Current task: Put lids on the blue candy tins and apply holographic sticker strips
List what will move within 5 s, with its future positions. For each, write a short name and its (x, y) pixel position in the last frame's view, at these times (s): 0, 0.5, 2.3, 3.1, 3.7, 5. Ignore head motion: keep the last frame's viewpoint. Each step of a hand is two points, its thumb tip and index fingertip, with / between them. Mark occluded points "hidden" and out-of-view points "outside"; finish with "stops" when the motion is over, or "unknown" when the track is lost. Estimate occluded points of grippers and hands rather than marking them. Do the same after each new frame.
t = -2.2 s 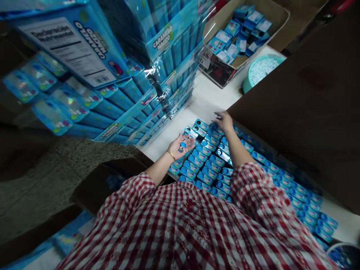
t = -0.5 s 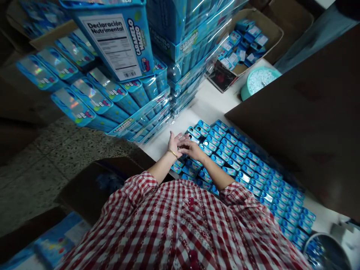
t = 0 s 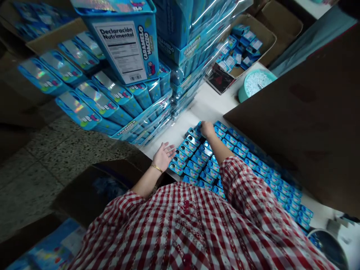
handful of small blue lids: hidden hidden (344, 261) (199, 179) (184, 157) (163, 157)
left hand: (164, 142)/(169, 143) (166, 157)/(169, 156) (275, 221)/(279, 228) (200, 166)/(204, 171) (185, 150)/(188, 151) (165, 150)/(165, 152)
right hand: (201, 129)/(201, 125) (197, 129)/(198, 125) (334, 251)/(335, 244) (205, 177)/(201, 173) (197, 159)/(197, 158) (193, 132)/(191, 128)

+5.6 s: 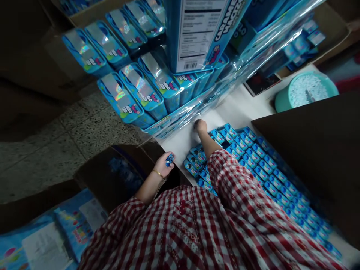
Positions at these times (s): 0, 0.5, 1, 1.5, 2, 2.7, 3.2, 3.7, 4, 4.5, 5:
handful of small blue lids: (169, 160) (180, 162) (183, 161) (187, 160) (201, 154) (214, 152) (207, 148) (206, 147) (205, 147) (206, 147) (200, 148)
small blue lid: (197, 124) (215, 138) (214, 135) (211, 134) hidden hidden hidden hidden hidden hidden hidden
left hand: (171, 152)/(172, 154) (184, 154)/(184, 156) (186, 153)/(186, 156) (191, 151)/(191, 153) (208, 143)/(205, 144) (219, 142)/(219, 145) (214, 140)/(211, 141) (213, 141)/(214, 137) (213, 136)/(211, 137) (212, 139)/(212, 139) (207, 140)/(203, 139)
right hand: (196, 124)/(195, 123) (215, 141)/(213, 138) (214, 139)/(215, 136) (212, 140)/(212, 133) (201, 148)/(202, 146) (227, 146)/(229, 145) (239, 119)/(239, 115) unknown

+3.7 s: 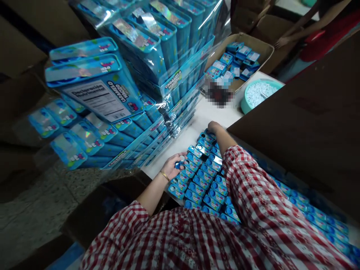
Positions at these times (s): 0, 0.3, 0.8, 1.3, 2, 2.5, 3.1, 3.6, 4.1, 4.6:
handful of small blue lids: (179, 165) (179, 165) (182, 165) (176, 167) (169, 187) (158, 185) (172, 182) (174, 186) (161, 187) (155, 196)
left hand: (184, 158)/(185, 154) (183, 154)/(183, 154) (186, 156)/(186, 156) (181, 158)/(178, 157) (174, 176)/(176, 177) (160, 179)/(161, 178) (172, 171)/(173, 175) (173, 172)/(178, 180) (163, 181)/(164, 182) (158, 188)/(159, 190)

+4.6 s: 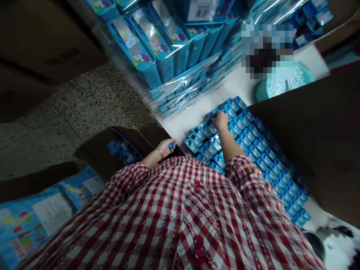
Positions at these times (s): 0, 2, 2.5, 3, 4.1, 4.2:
handful of small blue lids: (171, 146) hidden hidden (150, 171) (172, 138) (178, 141)
small blue lid: hidden hidden hidden (177, 183) (190, 135) hidden

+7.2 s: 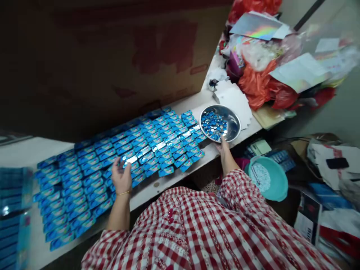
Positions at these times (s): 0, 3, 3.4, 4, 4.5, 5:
steel bowl of blue lids: (220, 124) hidden (212, 43) stops
holographic sticker sheet: (301, 73) (301, 73) (301, 73) (301, 73) (271, 91) (239, 109)

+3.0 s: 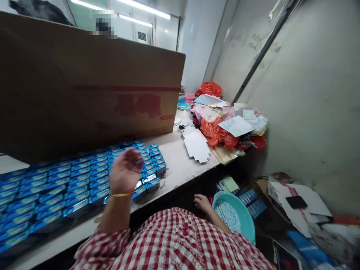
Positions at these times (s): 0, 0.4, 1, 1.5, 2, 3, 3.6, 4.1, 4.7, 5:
holographic sticker sheet: (236, 125) (236, 125) (236, 125) (218, 134) (195, 145) (189, 158) (161, 163) (102, 201) (83, 200) (41, 211)
holographic sticker sheet: hidden hidden hidden hidden (196, 167) hidden (163, 154) stops

